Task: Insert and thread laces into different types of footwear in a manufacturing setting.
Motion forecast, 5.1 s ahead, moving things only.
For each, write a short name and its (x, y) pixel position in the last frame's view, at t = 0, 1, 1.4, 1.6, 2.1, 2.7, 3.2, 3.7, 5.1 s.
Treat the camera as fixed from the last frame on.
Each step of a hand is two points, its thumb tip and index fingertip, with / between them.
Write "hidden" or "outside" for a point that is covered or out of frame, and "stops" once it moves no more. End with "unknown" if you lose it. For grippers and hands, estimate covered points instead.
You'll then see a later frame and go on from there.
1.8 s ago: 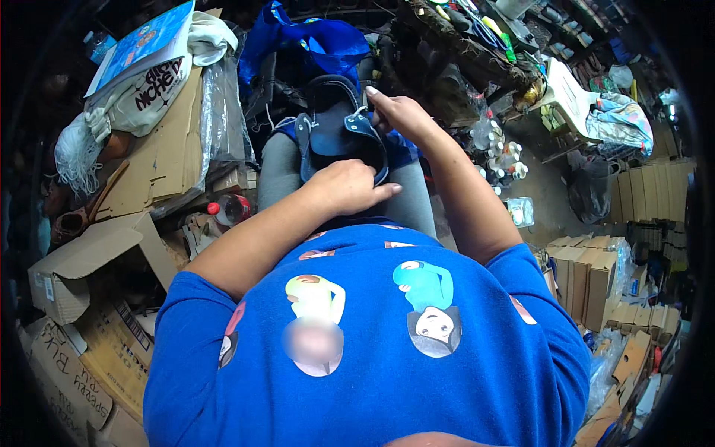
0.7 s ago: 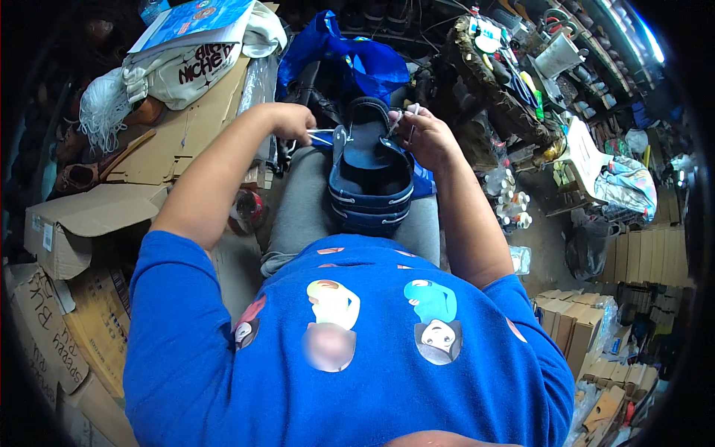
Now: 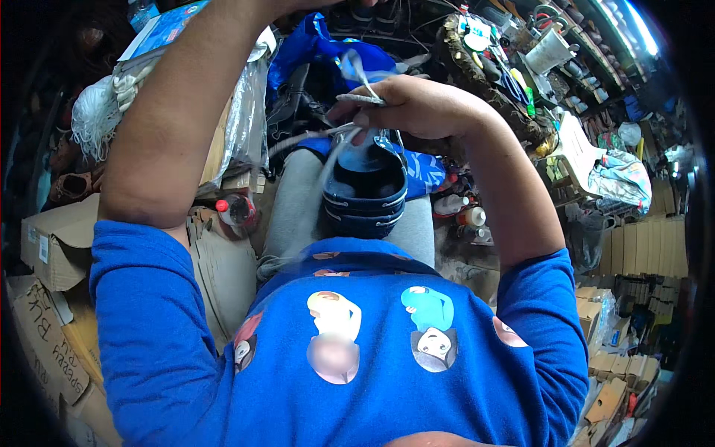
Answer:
stack of navy shoe uppers with white laces: (364, 184) (365, 171) (362, 174) (363, 173) (366, 171) (366, 171) (367, 171) (363, 166) (363, 172)
left hand: outside (344, 60)/(336, 68) (275, 147)/(270, 144) (315, 128)/(314, 119) (333, 133)/(326, 138) (304, 133)/(297, 137) (322, 136)/(313, 137) (365, 85)/(357, 71) (354, 114)/(357, 119)
right hand: (356, 119)/(340, 113) (397, 80)/(398, 73) (447, 189)/(445, 208) (446, 185)/(446, 185) (410, 158)/(409, 157) (433, 157)/(438, 135) (416, 152)/(417, 158) (366, 100)/(356, 91) (373, 122)/(365, 115)

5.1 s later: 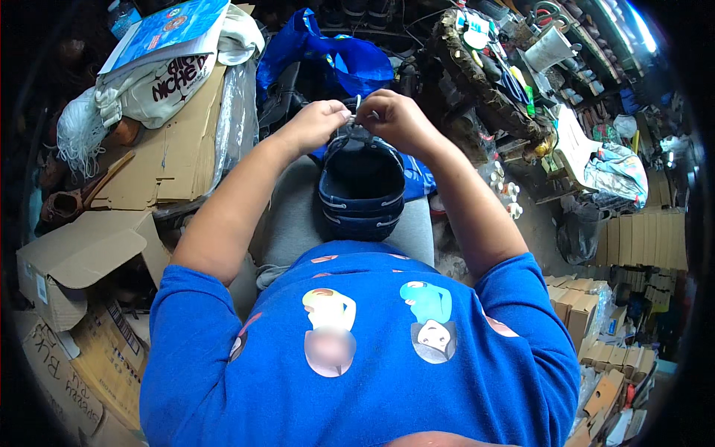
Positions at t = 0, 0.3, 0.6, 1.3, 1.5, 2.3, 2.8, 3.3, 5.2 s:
stack of navy shoe uppers with white laces: (362, 184) (363, 185) (361, 177) (439, 180) (538, 208) (451, 288) (458, 290) stops
blue cloth bag with orange straps: (416, 179) (416, 179) (416, 179) (416, 179) (416, 179) (416, 179) (393, 197) (388, 182) (85, 178)
left hand: (348, 117)/(352, 122) (340, 111)/(346, 118) (319, 101)/(302, 115) (317, 115)/(311, 102) (319, 118)/(314, 109) (310, 145)/(308, 137) (295, 184)/(299, 146) (341, 169)/(344, 141) (81, 125)/(76, 121)
right hand: (369, 125)/(361, 118) (351, 134)/(354, 122) (395, 157)/(398, 153) (437, 216)/(438, 175) (542, 224)/(542, 195) (447, 299)/(460, 290) (421, 206)/(430, 176) (476, 166)/(460, 157) (435, 128)/(419, 132)

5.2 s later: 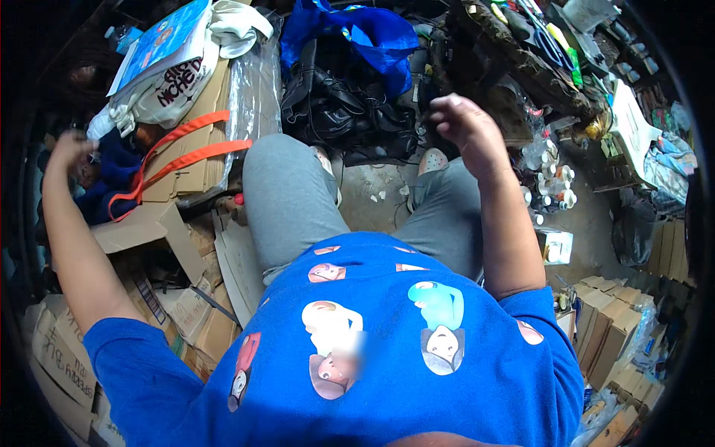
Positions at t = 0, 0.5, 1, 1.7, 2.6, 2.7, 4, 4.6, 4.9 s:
blue cloth bag with orange straps: (114, 177) (195, 138) stops
black leather shoe upper: (299, 89) (299, 89) (308, 87) (325, 149) (319, 70) (317, 64) (393, 154) (382, 151) (387, 151)
black lace with needles: hidden hidden hidden (349, 132) (516, 78) (512, 90) (406, 149) (338, 103) (365, 137)
left hand: (101, 135)/(98, 130) (284, 77)/(285, 74) (299, 91)/(284, 82) (341, 106)/(360, 83) (312, 87)/(308, 69) (310, 85)/(305, 69) (395, 151)/(407, 141) (248, 25)/(272, 23) (357, 173)/(374, 115)
right hand: (458, 101)/(441, 106) (390, 154)/(393, 153) (399, 147)/(401, 149) (380, 127)/(375, 116) unknown

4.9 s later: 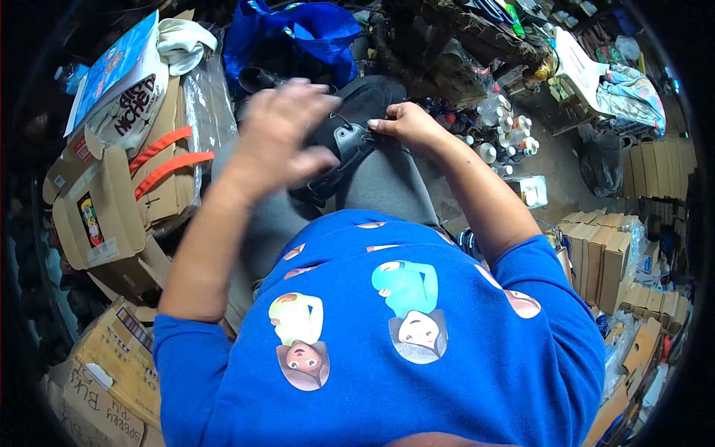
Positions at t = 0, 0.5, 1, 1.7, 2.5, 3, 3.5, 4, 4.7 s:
black leather shoe upper: (349, 134) (342, 135) (338, 137) (335, 150) stops
black lace with needles: (329, 115) (398, 171) (398, 171) (382, 172) (425, 163) (375, 277) (349, 183) (333, 197) (325, 183)
left hand: (327, 157)/(332, 97) (354, 194)/(344, 151) (354, 182)/(331, 145) (347, 165)/(340, 157) (327, 80)/(329, 99) (103, 242)/(113, 257) (325, 220)/(319, 213) (243, 204)/(242, 196) (266, 202)/(274, 189)
right hand: (368, 127)/(385, 131) (355, 140)/(378, 135) (351, 131)/(358, 111) (419, 203)/(427, 194) (604, 92)/(589, 66) (568, 149)/(556, 135) (392, 197)/(394, 184) (415, 185)/(416, 168) (407, 184)/(405, 177)

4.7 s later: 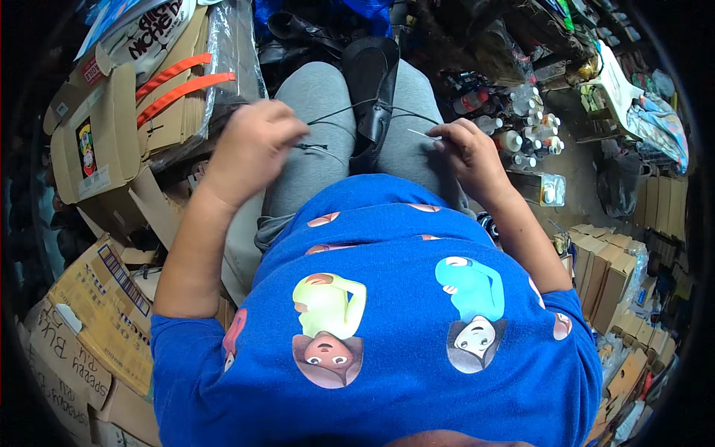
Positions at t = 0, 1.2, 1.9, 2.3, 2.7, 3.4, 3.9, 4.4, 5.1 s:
black lace with needles: (371, 103) (373, 105) (362, 105) (364, 104) (368, 102) (379, 107) (381, 106) stops
left hand: (284, 136)/(296, 123) (379, 85)/(390, 74) (375, 82)/(399, 80) (373, 91)/(387, 86) (379, 84)/(395, 83) (376, 124)/(361, 110) (372, 124)/(363, 107) (367, 123)/(368, 115) (374, 119)/(369, 113)
right hand: (439, 146)/(438, 139) (407, 110)/(403, 106) (411, 95)/(398, 93) (411, 99)/(399, 97) (406, 98)/(397, 95) (418, 111)/(398, 102) (416, 110)/(396, 101) (411, 107)/(395, 100) (407, 109)/(397, 102)

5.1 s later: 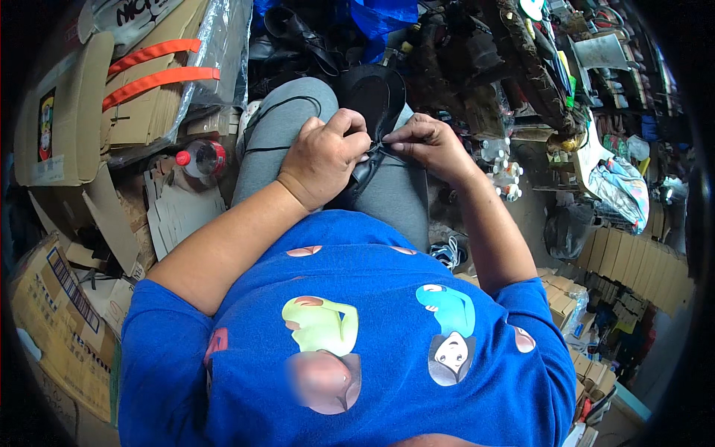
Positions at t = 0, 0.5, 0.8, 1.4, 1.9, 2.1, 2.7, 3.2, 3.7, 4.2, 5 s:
black lace with needles: (375, 146) (355, 117) (349, 123) (362, 137) (361, 148) (359, 142) (339, 132) (362, 137) (361, 142) (363, 145) (361, 148)
left hand: (361, 157)/(358, 150) (252, 76)/(247, 76) (280, 121)/(303, 106) (348, 130)/(344, 121) (342, 161)/(340, 152) (342, 148)/(337, 138) (285, 132)/(292, 125) (330, 134)/(347, 127) (328, 138)/(350, 133) (332, 144)/(348, 140) (328, 155)/(340, 145)
right hand: (394, 150)/(386, 142) (401, 163)/(385, 147) (392, 176)/(379, 152) (400, 151)/(381, 136) (385, 174)/(376, 154) (387, 171)/(379, 151) (392, 177)/(381, 152) (401, 165)/(382, 151) (407, 159)/(383, 146) (397, 164)/(380, 149) (396, 170)/(378, 150)

